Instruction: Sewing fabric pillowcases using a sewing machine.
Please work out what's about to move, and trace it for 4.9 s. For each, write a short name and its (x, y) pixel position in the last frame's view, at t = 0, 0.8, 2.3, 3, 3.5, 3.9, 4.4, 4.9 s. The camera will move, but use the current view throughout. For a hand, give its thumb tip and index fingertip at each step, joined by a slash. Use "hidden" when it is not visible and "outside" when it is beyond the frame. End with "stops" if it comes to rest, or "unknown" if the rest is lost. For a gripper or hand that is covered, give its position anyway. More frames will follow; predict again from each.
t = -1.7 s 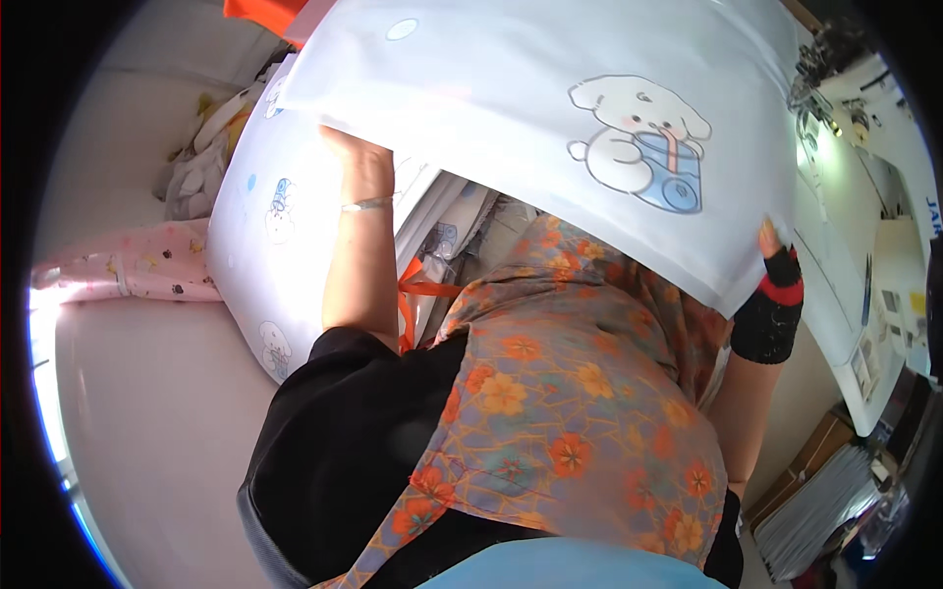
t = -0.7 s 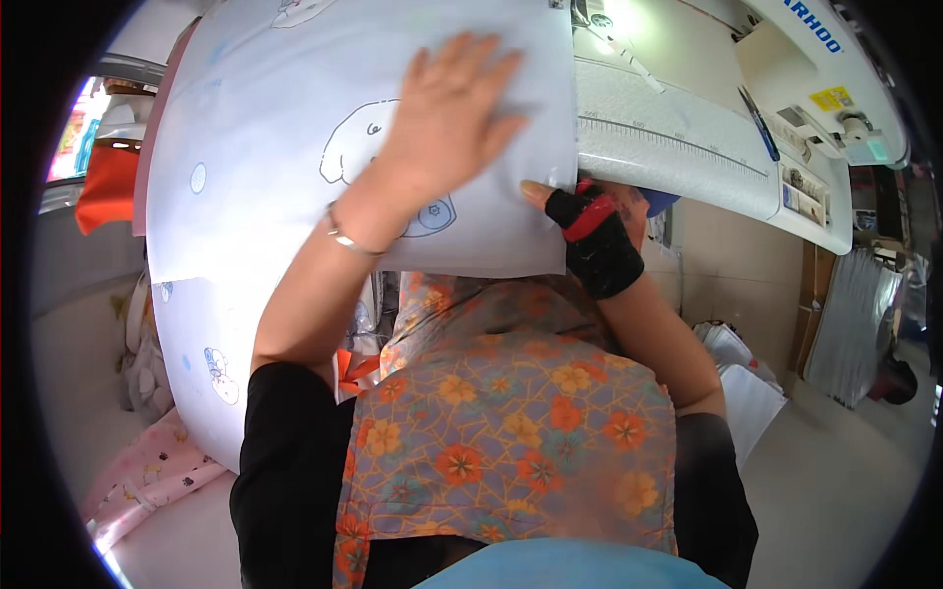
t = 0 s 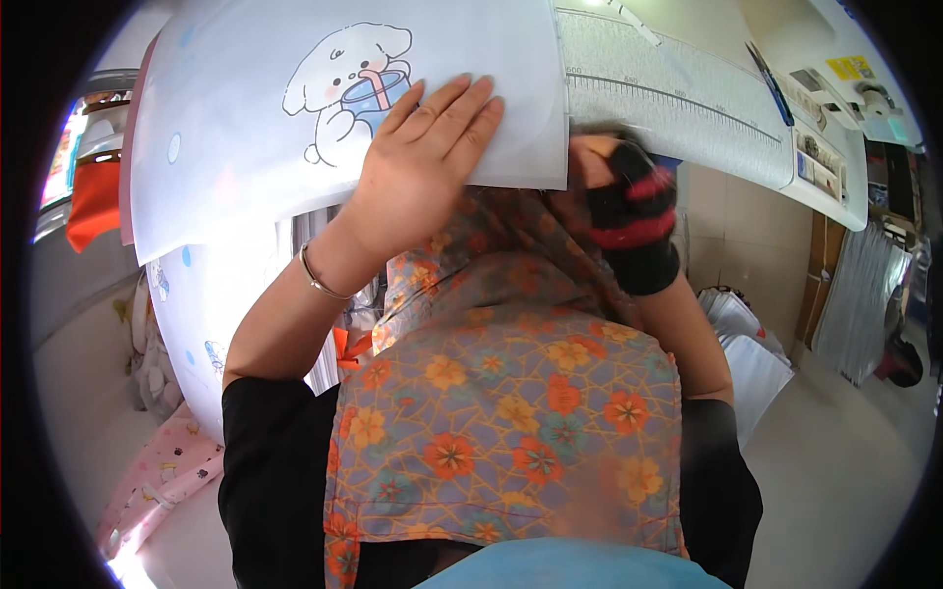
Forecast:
pale blue puppy-print pillowcase: (339, 66) (327, 42) (296, 141) (324, 164) (306, 117) (310, 98) (306, 79) (317, 75)
left hand: (457, 148)/(492, 105) (202, 173)/(215, 128) (395, 316)/(413, 287) (502, 195)/(502, 165) (511, 25)/outside (532, 39)/outside (513, 13)/outside (528, 45)/(526, 8)
right hand: (569, 167)/(574, 130) (547, 113)/(507, 78) (562, 24)/outside (491, 232)/(483, 198) (486, 221)/(480, 187) (476, 226)/(465, 190) (497, 227)/(488, 193) (486, 229)/(477, 193)

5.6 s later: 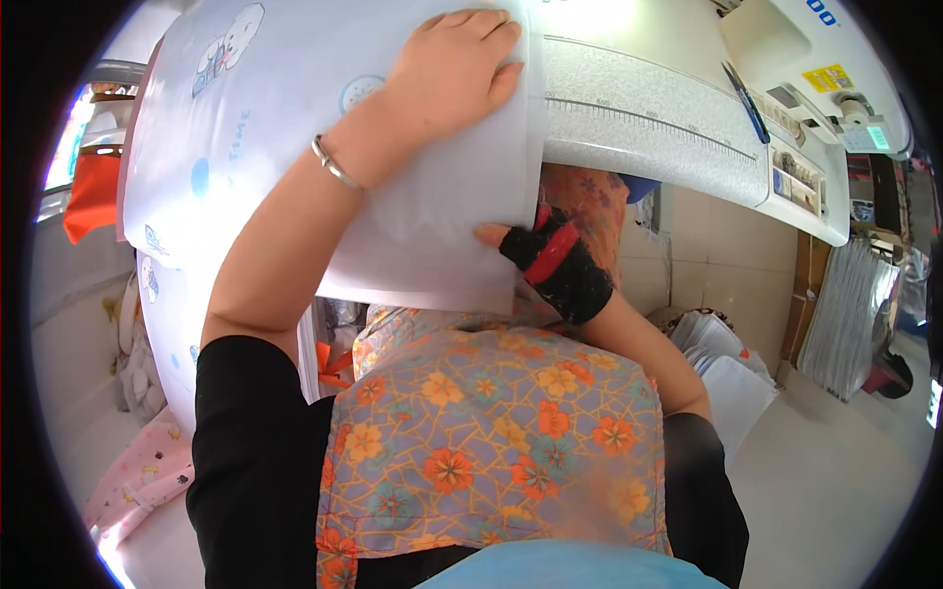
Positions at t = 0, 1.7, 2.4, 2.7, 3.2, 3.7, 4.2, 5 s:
pale blue puppy-print pillowcase: (317, 74) (320, 69) (335, 25) (329, 9) (310, 5) (272, 68) (328, 145) (322, 132)
left hand: (507, 62)/(510, 28) (436, 156)/(465, 118) (214, 154)/(236, 112) (212, 111)/(238, 74) (223, 114)/(242, 83) (284, 235)/(290, 229) (505, 174)/(498, 163) (526, 56)/(517, 18)
right hand: (478, 233)/(471, 212) (544, 150)/(516, 122) (503, 138)/(509, 75) (496, 92)/(508, 34) (500, 74)/(517, 21) (436, 234)/(423, 195) (471, 237)/(463, 211) (479, 251)/(474, 228)

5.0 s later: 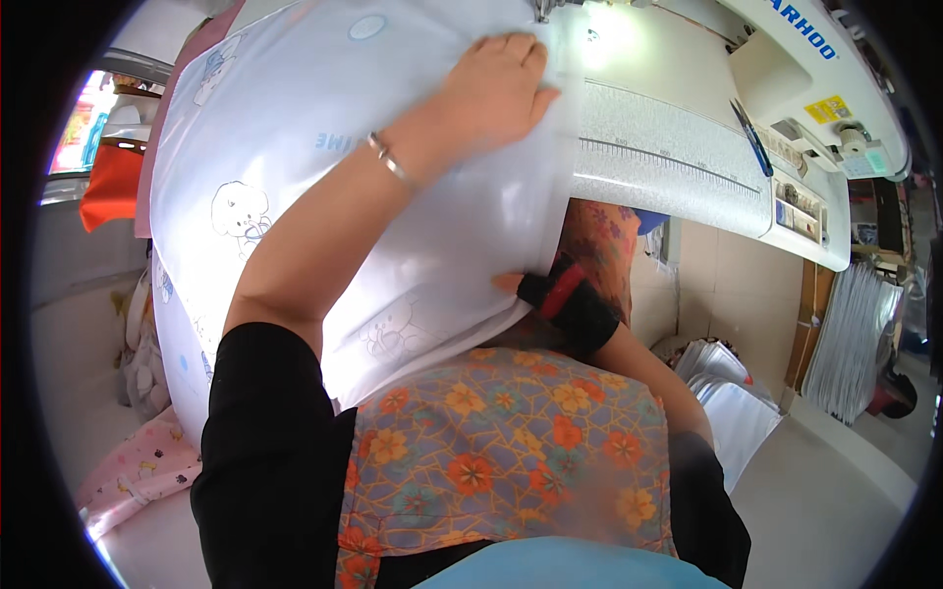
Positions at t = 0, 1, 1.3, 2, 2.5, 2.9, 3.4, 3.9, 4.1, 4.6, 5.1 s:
pale blue puppy-print pillowcase: (354, 155) (343, 139) (343, 169) (308, 146) (342, 126) (305, 138) (302, 146) (319, 141) (332, 126) (339, 104) (343, 96)
left hand: (548, 93)/(540, 55) (587, 169)/(602, 151) outside (428, 120)/(424, 57) (521, 112)/(513, 68) (505, 90)/(499, 58) (206, 162)/(190, 161) (525, 110)/(520, 67) (534, 106)/(531, 65) (537, 122)/(534, 81) (525, 169)/(526, 114)
right hand: (498, 278)/(493, 255) (525, 238)/(531, 198) (520, 231)/(525, 187) (510, 263)/(528, 212) (510, 266)/(509, 238) (531, 257)/(553, 195) (515, 260)/(533, 209) (502, 293)/(498, 270) (504, 294)/(493, 279) (500, 258)/(491, 244) (518, 219)/(508, 230)

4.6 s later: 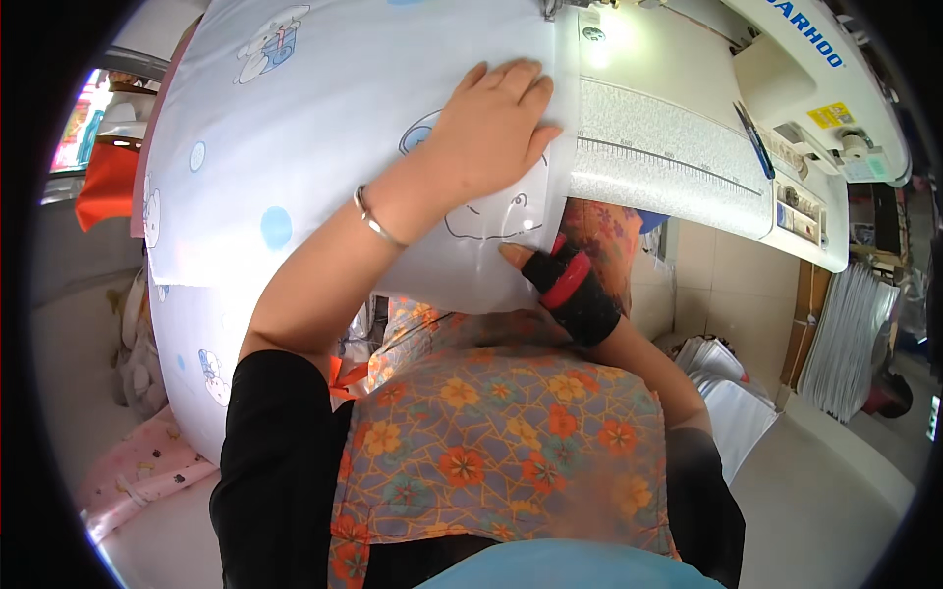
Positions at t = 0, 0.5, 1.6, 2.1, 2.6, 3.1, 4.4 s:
pale blue puppy-print pillowcase: (346, 96) (352, 88) (359, 80) (350, 55) (328, 38) (303, 59) (341, 141)
left hand: (545, 118)/(543, 77) (533, 164)/(535, 110) (252, 184)/(274, 141) (259, 99)/(286, 70) (272, 72)/(294, 48) (273, 152)/(283, 131) (543, 97)/(542, 56)
right hand: (507, 252)/(497, 238) (525, 213)/(514, 224) (554, 193)/(536, 164) (519, 136)/(536, 85) (519, 101)/(532, 46) (525, 158)/(526, 114) (482, 248)/(481, 227)

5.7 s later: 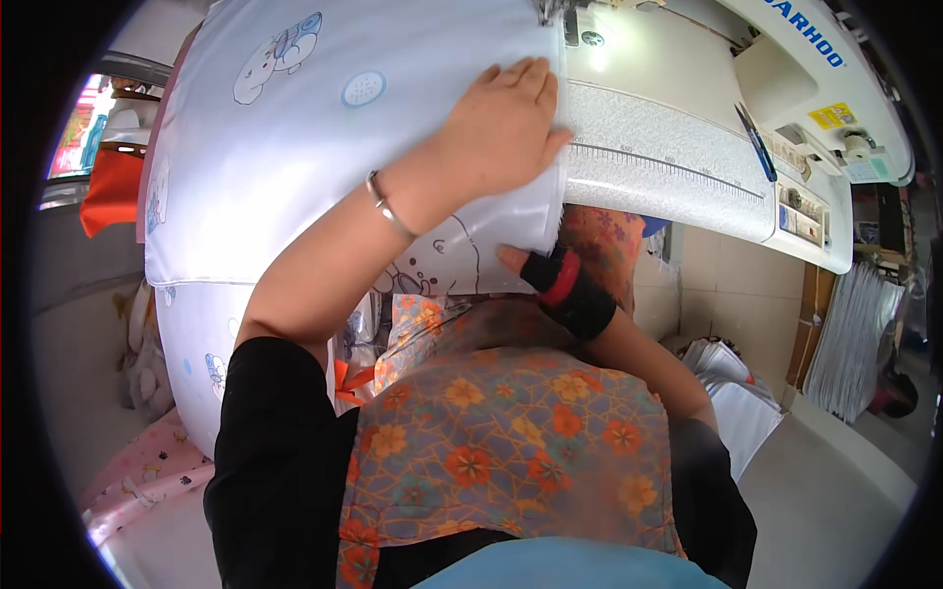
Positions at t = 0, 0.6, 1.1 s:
pale blue puppy-print pillowcase: (346, 125) (349, 118) (333, 89)
left hand: (561, 141)/(553, 84) (557, 136)/(552, 80) (552, 124)/(551, 70)
right hand: (499, 257)/(486, 228) (552, 241)/(535, 229) (562, 201)/(535, 179)

